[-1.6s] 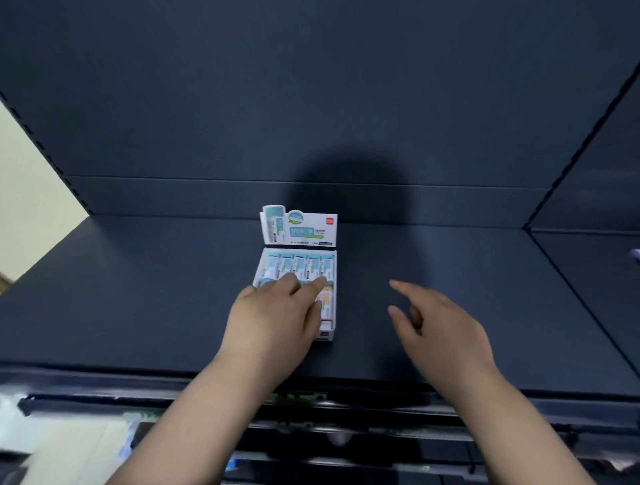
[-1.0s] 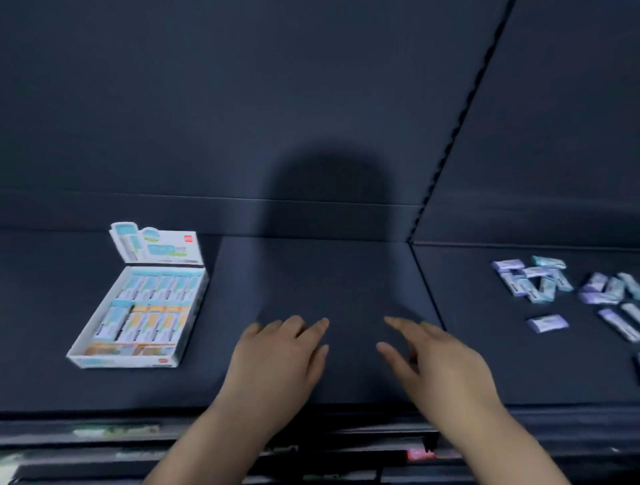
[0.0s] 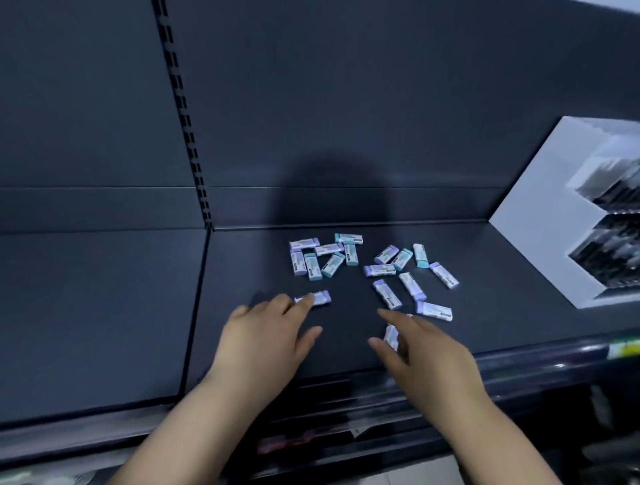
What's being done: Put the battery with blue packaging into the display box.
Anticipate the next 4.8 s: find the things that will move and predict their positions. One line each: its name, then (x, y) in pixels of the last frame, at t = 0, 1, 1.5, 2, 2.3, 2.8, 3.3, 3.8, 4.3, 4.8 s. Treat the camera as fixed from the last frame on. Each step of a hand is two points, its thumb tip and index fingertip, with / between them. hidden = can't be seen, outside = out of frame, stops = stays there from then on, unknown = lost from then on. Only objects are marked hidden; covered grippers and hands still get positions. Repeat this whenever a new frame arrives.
blue-packaged battery: (313, 266) (313, 266) (315, 269) (325, 264) (344, 307) (341, 326) (280, 325) (87, 349) (6, 326) outside
blue-packaged battery: (333, 264) (333, 264) (332, 265) (344, 265) (361, 299) (359, 320) (303, 321) (113, 347) (29, 315) outside
left hand: (317, 326)/(302, 305) (321, 267)/(313, 236) (323, 281)/(310, 251) (345, 277)/(321, 238) (368, 320)/(340, 277) (353, 337)/(333, 291) (284, 371)/(265, 312) (79, 401)/(71, 330) outside outside
right hand: (371, 331)/(375, 295) (328, 264)/(342, 243) (324, 272)/(335, 248) (339, 278)/(339, 241) (358, 312)/(348, 275) (356, 338)/(347, 291) (297, 345)/(291, 287) (93, 376)/(112, 298) (6, 346)/(21, 270) outside

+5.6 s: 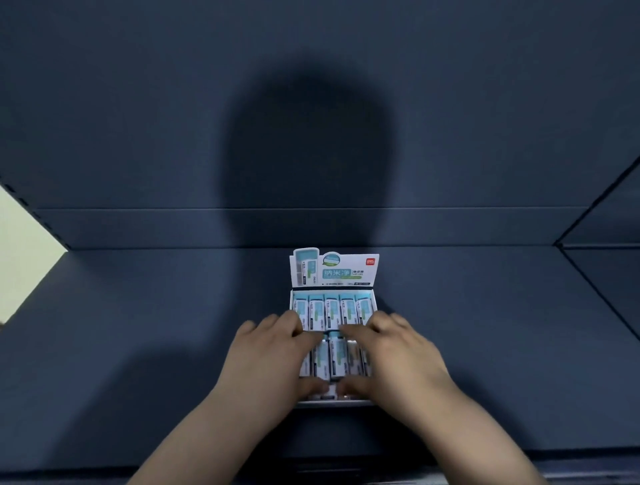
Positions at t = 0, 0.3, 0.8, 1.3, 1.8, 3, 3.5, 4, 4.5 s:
left hand: (322, 425)/(312, 361) (316, 413)/(306, 360) (288, 356)/(280, 328) (327, 330)/(325, 311) (519, 362)/(488, 328) outside outside outside outside
right hand: (330, 377)/(331, 312) (329, 370)/(333, 326) (347, 349)/(353, 306) (406, 348)/(416, 304) (587, 379)/(581, 324) outside outside outside outside

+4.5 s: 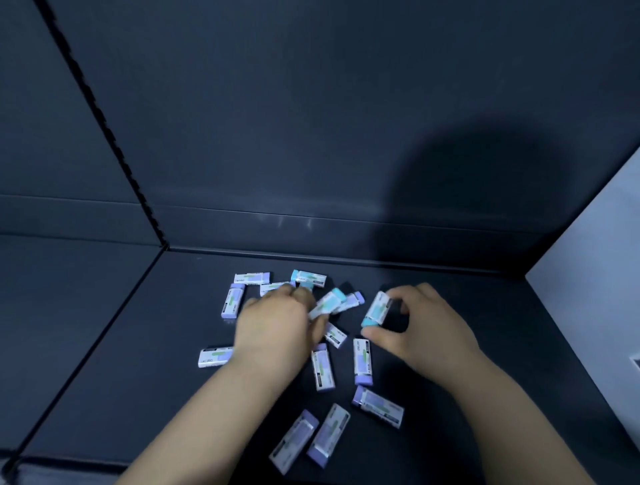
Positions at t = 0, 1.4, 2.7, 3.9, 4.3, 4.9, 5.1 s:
blue-packaged battery: (327, 303) (251, 356) (47, 347) outside outside outside outside
blue-packaged battery: (377, 310) (271, 346) (61, 345) outside outside outside outside
left hand: (328, 303)/(314, 289) (256, 376)/(262, 308) (53, 379)/(84, 308) outside outside outside outside
right hand: (359, 329)/(377, 291) (258, 368)/(279, 315) (61, 370)/(86, 299) outside outside outside outside

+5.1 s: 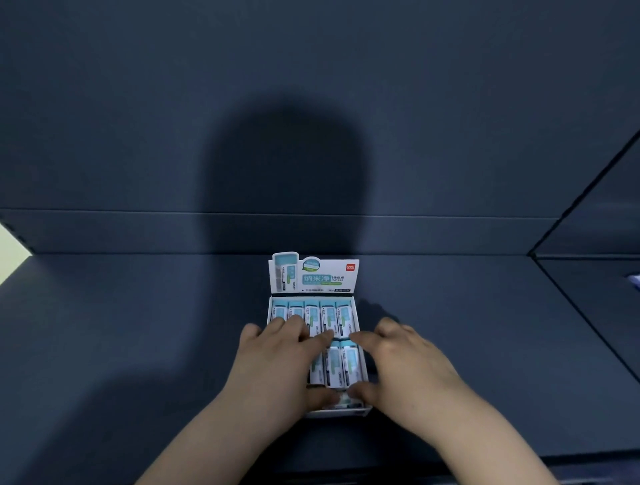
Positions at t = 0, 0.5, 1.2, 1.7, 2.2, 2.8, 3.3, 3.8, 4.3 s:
blue-packaged battery: (334, 364) (334, 360) (351, 366) (365, 371) stops
blue-packaged battery: (351, 364) (352, 359) (370, 366) (385, 371) stops
left hand: (347, 392)/(337, 329) (339, 408)/(321, 363) (405, 372)/(393, 344) (625, 394)/(596, 352) outside outside outside outside outside
right hand: (342, 376)/(339, 320) (339, 366)/(342, 322) (433, 362)/(437, 310) outside outside outside outside outside outside

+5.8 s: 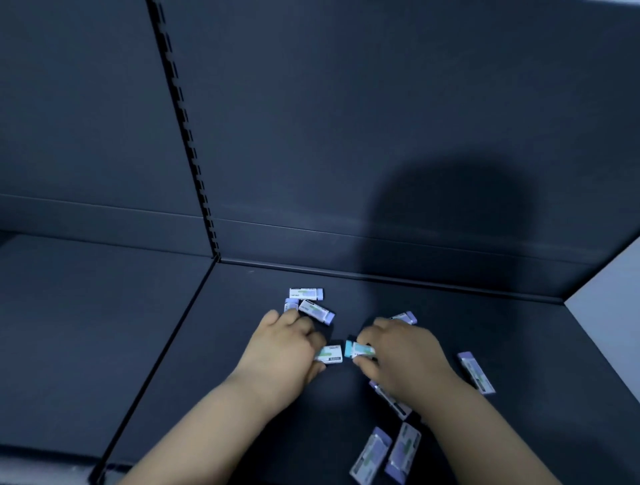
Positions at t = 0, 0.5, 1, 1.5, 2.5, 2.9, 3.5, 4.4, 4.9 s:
blue-packaged battery: (327, 354) (199, 334) (91, 354) outside outside outside stops
blue-packaged battery: (361, 350) (244, 340) (123, 365) (64, 353) outside outside outside outside outside
left hand: (319, 389)/(315, 361) (185, 362)/(191, 333) (75, 383)/(85, 351) outside outside outside outside outside outside
right hand: (349, 346)/(353, 334) (231, 362)/(238, 344) (98, 369)/(120, 350) (35, 382)/(46, 360) outside outside outside outside outside

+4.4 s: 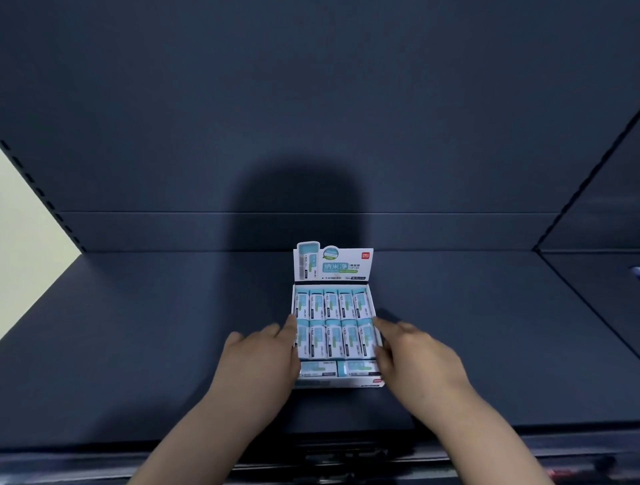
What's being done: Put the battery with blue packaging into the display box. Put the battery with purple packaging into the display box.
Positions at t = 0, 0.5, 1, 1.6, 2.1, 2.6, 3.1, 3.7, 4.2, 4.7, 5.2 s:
left hand: (288, 354)/(288, 326) (385, 318)/(369, 306) (558, 331)/(519, 310) (637, 345)/(589, 327) outside outside outside outside outside outside outside
right hand: (375, 337)/(362, 311) (412, 317)/(420, 271) (591, 323)/(569, 277) outside outside outside outside outside outside outside outside

